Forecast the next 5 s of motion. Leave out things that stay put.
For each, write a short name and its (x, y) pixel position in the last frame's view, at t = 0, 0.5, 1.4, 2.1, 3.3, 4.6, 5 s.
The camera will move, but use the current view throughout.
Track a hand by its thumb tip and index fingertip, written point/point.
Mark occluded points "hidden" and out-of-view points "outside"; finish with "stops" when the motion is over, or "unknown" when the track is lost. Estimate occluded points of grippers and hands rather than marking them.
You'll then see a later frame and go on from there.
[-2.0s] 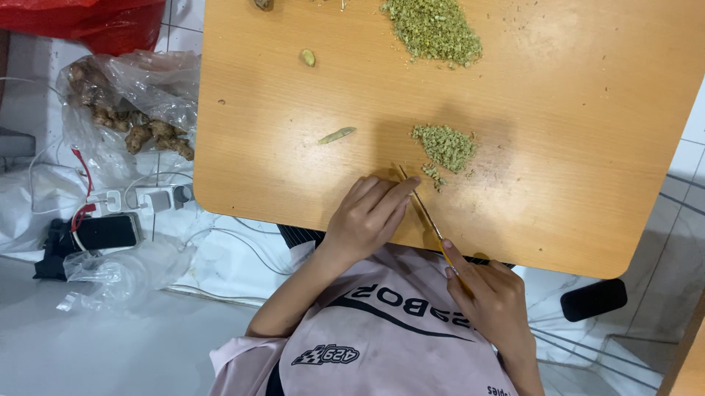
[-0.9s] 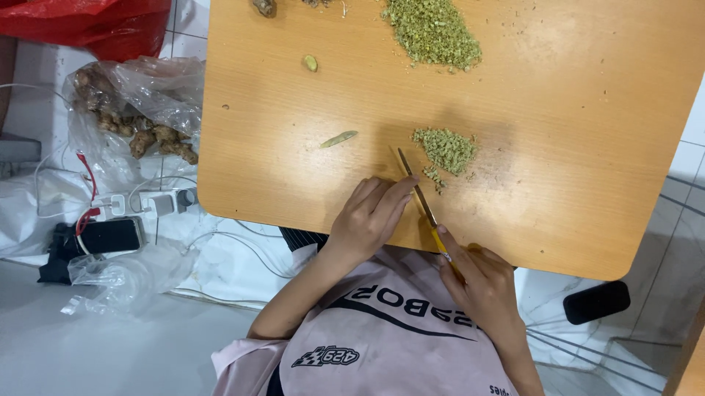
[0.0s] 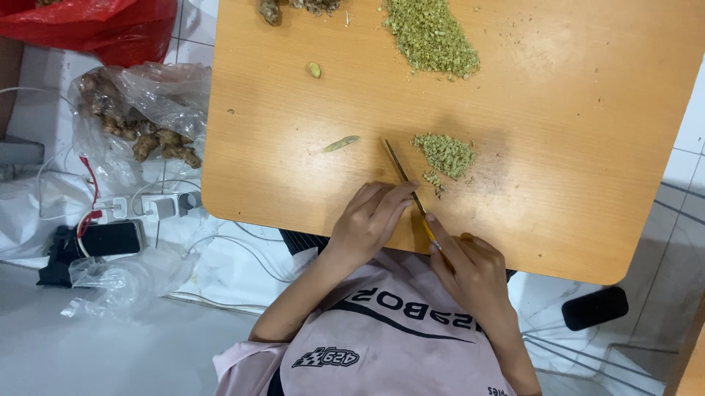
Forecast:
yellow-handled knife: (422, 211) (424, 218) (420, 204) (416, 211) (408, 202) (409, 194) (425, 196)
left hand: (411, 197)/(418, 180) (399, 201)/(405, 181) (402, 196)/(412, 184) (402, 195)/(412, 188) (399, 195)/(409, 188) (402, 193)/(403, 199) (403, 189)/(402, 196)
right hand: (440, 242)/(429, 218) (440, 259)/(437, 227) (435, 238)/(425, 213) (431, 243)/(422, 217) (426, 234)/(414, 208) (429, 225)/(414, 199) (446, 230)/(434, 206)

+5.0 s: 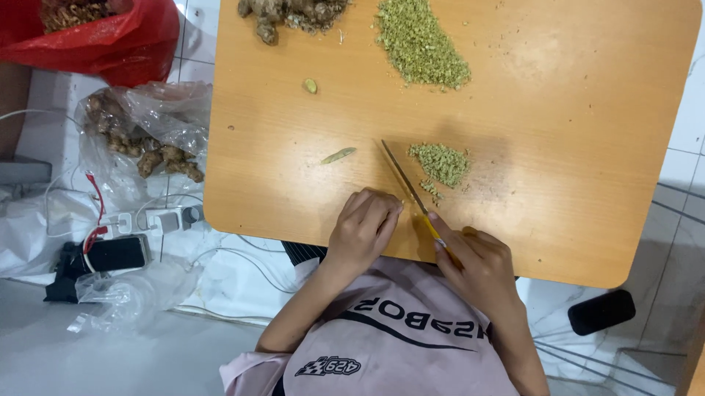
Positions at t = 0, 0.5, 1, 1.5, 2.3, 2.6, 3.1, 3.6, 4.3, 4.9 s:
yellow-handled knife: (422, 208) (434, 221) (445, 221) (425, 230) (420, 215) (419, 224) (417, 225) (419, 224) (478, 231) (460, 216)
left hand: (399, 202)/(398, 208) (399, 210)/(402, 207) (398, 211)/(402, 209) (399, 208)/(393, 201) (396, 207)/(389, 180) (390, 204)/(382, 192) (391, 203)/(387, 182) (395, 201)/(393, 180) (403, 193)/(410, 190) (390, 184)/(396, 192)
right hand: (444, 241)/(431, 217) (453, 260)/(449, 231) (462, 260)/(457, 233) (442, 266)/(436, 238) (439, 252)/(434, 222) (439, 259)/(432, 230) (438, 260)/(429, 231) (438, 263)/(432, 229) (512, 261)/(509, 245) (496, 227)/(494, 221)

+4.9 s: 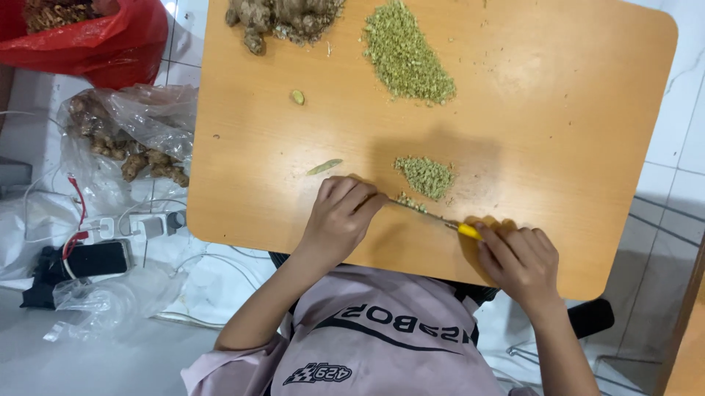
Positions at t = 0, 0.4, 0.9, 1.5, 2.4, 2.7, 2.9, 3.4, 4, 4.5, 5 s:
yellow-handled knife: (449, 223) (462, 220) (463, 202) (465, 200) (463, 205) (464, 212) (469, 200) (464, 203) (469, 196) (482, 197) (483, 197)
left hand: (381, 192)/(386, 199) (376, 206)/(387, 190) (387, 184)/(391, 171) (386, 189)/(391, 181) (388, 184)/(392, 182) (389, 184)/(396, 179) (388, 185)/(392, 182) (387, 184)/(395, 178) (390, 187)/(396, 177) (395, 188)/(405, 173) (404, 170)/(402, 177)
right hand: (485, 234)/(483, 228) (498, 233)/(503, 222) (505, 218)/(505, 211) (503, 214)/(505, 209) (502, 220)/(501, 210) (500, 229)/(500, 223) (513, 210)/(509, 204) (506, 219)/(503, 210) (515, 212)/(517, 197) (697, 285)/(665, 258) (534, 277)/(541, 269)

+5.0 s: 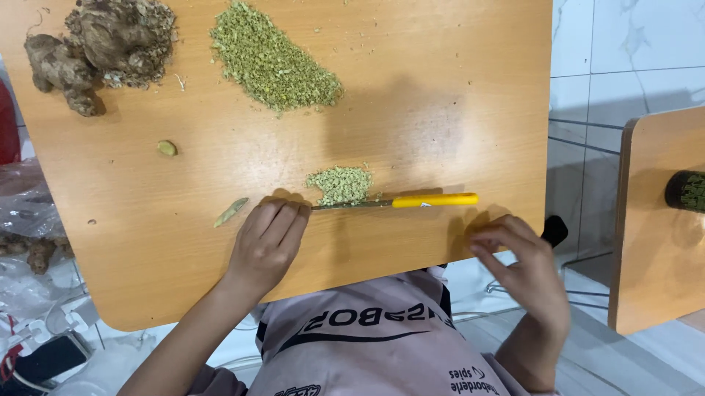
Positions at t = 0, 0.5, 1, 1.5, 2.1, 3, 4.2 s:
yellow-handled knife: (391, 202) (388, 219) (379, 225) (385, 217) (379, 211) (382, 212) (371, 216)
left hand: (303, 202)/(306, 206) (304, 206)/(307, 214) (297, 213)/(299, 220) (303, 209)/(301, 219) (303, 212)/(300, 226) (303, 226)/(305, 226) (299, 219)/(294, 238)
right hand: (470, 249)/(473, 241) (471, 198)/(473, 201) (401, 208)/(380, 202) (418, 215)/(420, 203) (374, 222)/(368, 203) (383, 223)/(401, 187) (385, 227)/(360, 205)

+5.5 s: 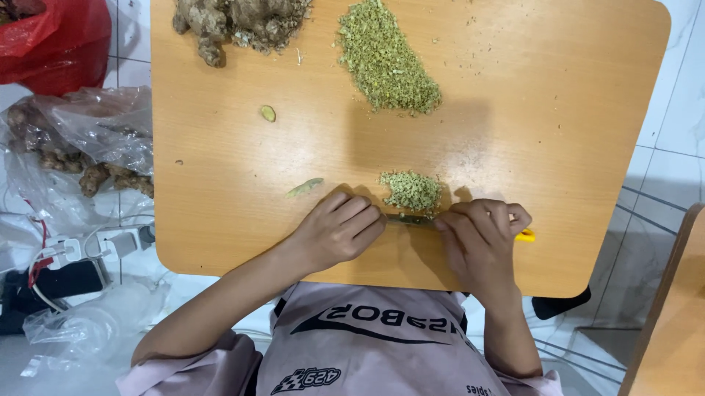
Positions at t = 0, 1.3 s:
left hand: (385, 213)/(372, 225) (382, 215)/(387, 208)
right hand: (439, 216)/(437, 218) (484, 225)/(486, 223)

